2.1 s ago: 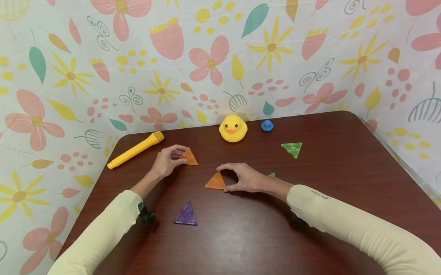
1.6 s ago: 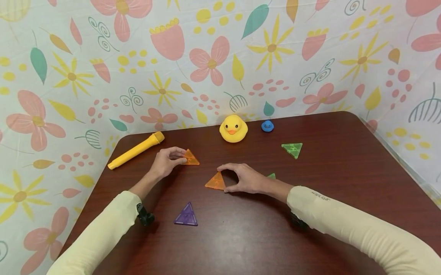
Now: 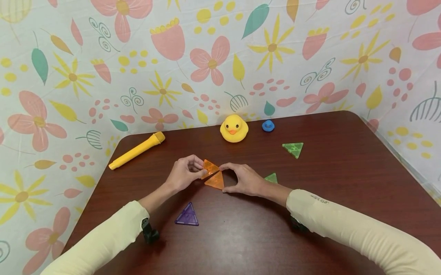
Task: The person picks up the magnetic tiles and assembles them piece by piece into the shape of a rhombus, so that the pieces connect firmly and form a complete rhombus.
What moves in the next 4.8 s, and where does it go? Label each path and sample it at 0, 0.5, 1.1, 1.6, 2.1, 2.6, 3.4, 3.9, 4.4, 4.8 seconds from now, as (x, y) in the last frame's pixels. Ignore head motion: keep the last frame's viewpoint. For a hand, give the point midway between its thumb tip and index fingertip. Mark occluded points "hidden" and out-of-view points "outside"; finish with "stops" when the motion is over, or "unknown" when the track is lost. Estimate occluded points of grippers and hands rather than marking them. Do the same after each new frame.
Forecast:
left hand: (212, 170) (213, 171) (214, 173) (214, 173) (215, 172) (215, 173) (212, 173) (203, 179) (201, 203) (199, 212)

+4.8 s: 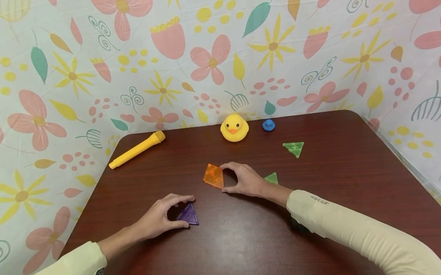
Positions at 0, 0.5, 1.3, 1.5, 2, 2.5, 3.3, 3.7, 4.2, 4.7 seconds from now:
purple triangular magnetic tile: (188, 215) (188, 215) (187, 215) (187, 215) (187, 214) (188, 213) (190, 210) (197, 191) (210, 182) (213, 183)
left hand: (199, 211) (198, 213) (197, 213) (197, 213) (197, 213) (196, 210) (194, 210) (200, 192) (213, 182) (217, 183)

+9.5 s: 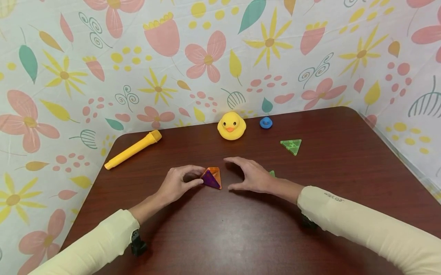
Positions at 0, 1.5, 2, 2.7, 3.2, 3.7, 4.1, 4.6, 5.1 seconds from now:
green triangular magnetic tile: (272, 173) (271, 184) (267, 180) (262, 176) stops
left hand: (211, 176) (217, 173) (217, 173) (217, 172) (217, 147) (257, 160) (268, 177) (269, 183) (269, 183)
right hand: (233, 173) (276, 185) (274, 180) (271, 175) (280, 156) (295, 142) (299, 144) stops

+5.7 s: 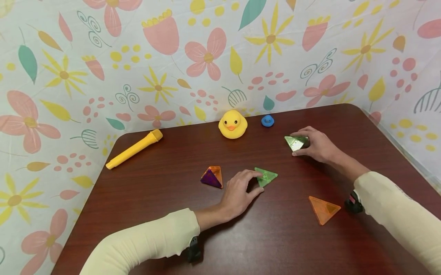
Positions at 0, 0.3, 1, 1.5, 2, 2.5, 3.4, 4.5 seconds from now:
green triangular magnetic tile: (296, 143) (295, 143) (289, 146) (281, 151) (276, 155) (270, 160) (264, 166) (263, 167)
right hand: (299, 145) (299, 144) (297, 143) (290, 148) (283, 152) (276, 157) (270, 163) (274, 162)

